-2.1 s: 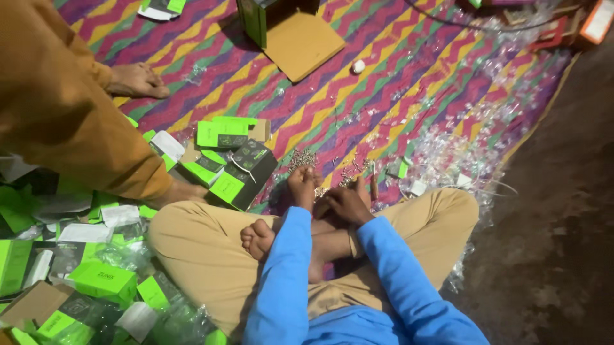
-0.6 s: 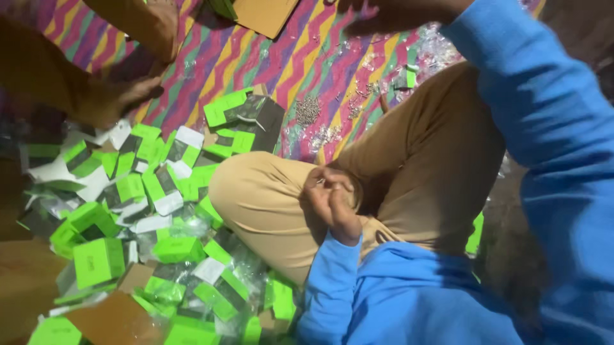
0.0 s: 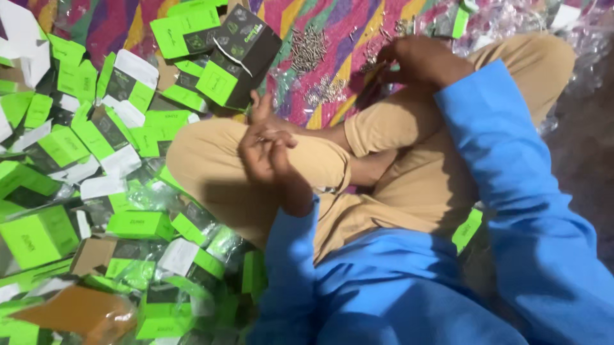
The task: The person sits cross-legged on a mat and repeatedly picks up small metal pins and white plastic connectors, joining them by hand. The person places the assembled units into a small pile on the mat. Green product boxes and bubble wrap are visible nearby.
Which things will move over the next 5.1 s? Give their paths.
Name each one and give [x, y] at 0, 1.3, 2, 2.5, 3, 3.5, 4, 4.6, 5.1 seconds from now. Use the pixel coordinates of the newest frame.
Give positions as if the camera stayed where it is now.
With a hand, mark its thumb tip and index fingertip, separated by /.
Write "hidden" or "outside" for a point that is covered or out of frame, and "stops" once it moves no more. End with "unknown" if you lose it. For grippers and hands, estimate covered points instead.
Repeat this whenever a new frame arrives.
left hand: [277, 131]/[267, 116] [255, 75]/[256, 68] [272, 67]/[273, 61] [281, 56]/[282, 50] [281, 51]/[282, 46] [278, 56]/[277, 49] [281, 58]/[281, 51] stops
right hand: [384, 76]/[380, 60] [324, 90]/[317, 80] [312, 98]/[306, 89] [317, 90]/[313, 84] [322, 109]/[313, 96] [322, 116]/[312, 106] [323, 117]/[306, 104] [319, 120]/[312, 109] [330, 121]/[313, 110]

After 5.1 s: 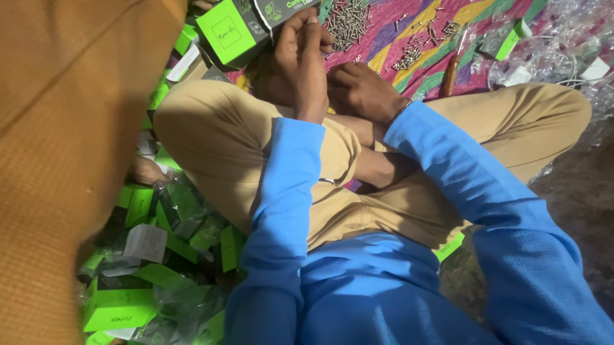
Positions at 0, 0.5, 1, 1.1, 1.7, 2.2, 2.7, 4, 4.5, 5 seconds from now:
left hand: [315, 22]/[317, 12] [320, 19]/[324, 22] [337, 26]/[338, 31] [347, 31]/[345, 38] [318, 42]/[314, 30] [332, 50]/[333, 49] [335, 59]/[332, 66] [345, 63]/[338, 65] [347, 58]/[340, 61] [346, 37]/[342, 57]
right hand: [340, 106]/[327, 90] [337, 106]/[332, 99] [347, 97]/[338, 87] [352, 93]/[345, 78] [345, 103]/[339, 88] [349, 98]/[346, 86] [353, 68]/[351, 59] [356, 68]/[359, 64] [363, 61]/[362, 63] [364, 66]/[367, 62]

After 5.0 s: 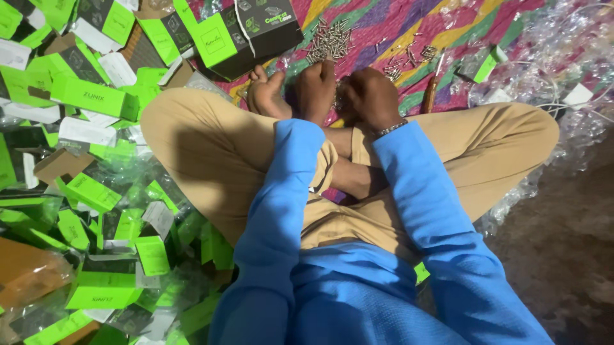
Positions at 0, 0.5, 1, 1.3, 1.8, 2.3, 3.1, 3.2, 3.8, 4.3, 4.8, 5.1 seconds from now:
small metal pin: hidden hidden hidden hidden hidden hidden hidden [341, 62] [338, 71] [335, 79] [332, 72] [329, 68]
left hand: [331, 56]/[329, 75] [328, 52]/[332, 75] [519, 268]/[515, 262] [575, 330]/[577, 323] [535, 277]/[544, 268] [329, 68]/[335, 70] [341, 63]/[348, 68] [340, 64]/[346, 70] [333, 76]/[330, 81] [335, 79]/[333, 83] [336, 68]/[331, 80] [325, 50]/[339, 59]
right hand: [346, 84]/[350, 79] [385, 78]/[384, 67] [385, 64]/[389, 63] [379, 68]/[384, 62] [375, 77]/[372, 71] [396, 56]/[396, 52] [346, 76]/[349, 70] [347, 69]/[350, 64] [346, 84]/[341, 74] [345, 84]/[344, 75] [354, 78]/[350, 73] [338, 80]/[339, 64]

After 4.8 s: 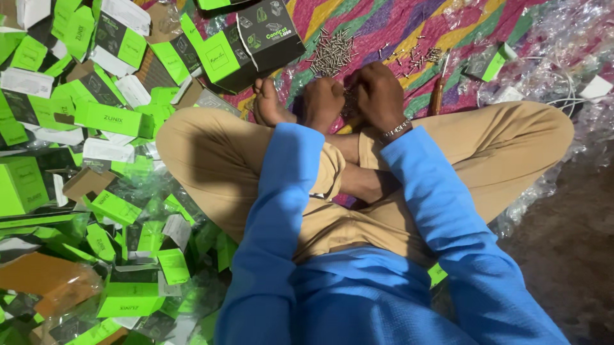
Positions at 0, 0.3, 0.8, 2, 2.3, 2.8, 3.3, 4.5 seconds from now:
left hand: [342, 76]/[337, 87] [330, 60]/[344, 67] [342, 66]/[349, 69] [349, 73]/[354, 74] [351, 72]/[352, 76] [348, 82]/[343, 85] [345, 82]/[344, 83] [329, 62]/[333, 88]
right hand: [360, 85]/[356, 81] [344, 89]/[344, 73] [348, 79]/[348, 69] [355, 73]/[353, 70] [353, 77]/[350, 72] [354, 84]/[354, 82] [353, 85]/[351, 81] [348, 98]/[352, 95]

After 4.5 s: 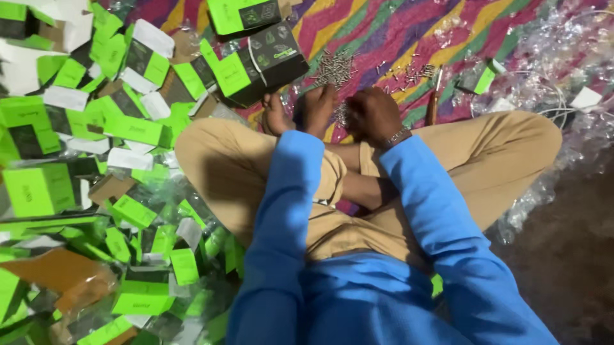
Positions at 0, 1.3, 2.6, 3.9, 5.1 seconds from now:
left hand: [332, 78]/[336, 102] [351, 95]/[349, 97] [345, 97]/[343, 101] [347, 78]/[354, 69] [357, 81]/[358, 79]
right hand: [350, 111]/[354, 108] [360, 101]/[357, 88] [363, 99]/[357, 92] [351, 91]/[348, 80] [355, 84]/[350, 78]

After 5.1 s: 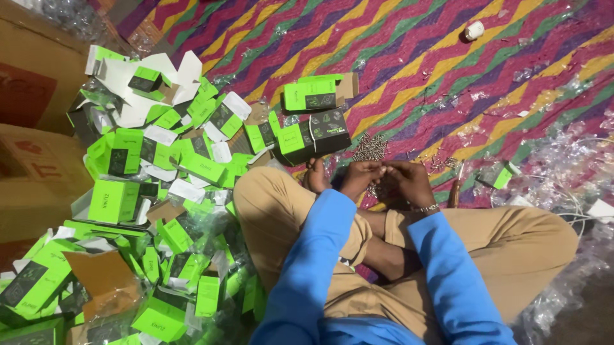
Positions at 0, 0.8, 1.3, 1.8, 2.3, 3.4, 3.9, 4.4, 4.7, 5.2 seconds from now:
left hand: [388, 164]/[390, 163] [385, 161]/[386, 170] [382, 159]/[379, 176] [380, 162]/[383, 170] [380, 163]/[379, 173] [384, 161]/[386, 168] [385, 159]/[386, 165] [377, 153]/[377, 170] [380, 152]/[382, 167] [382, 155]/[384, 162]

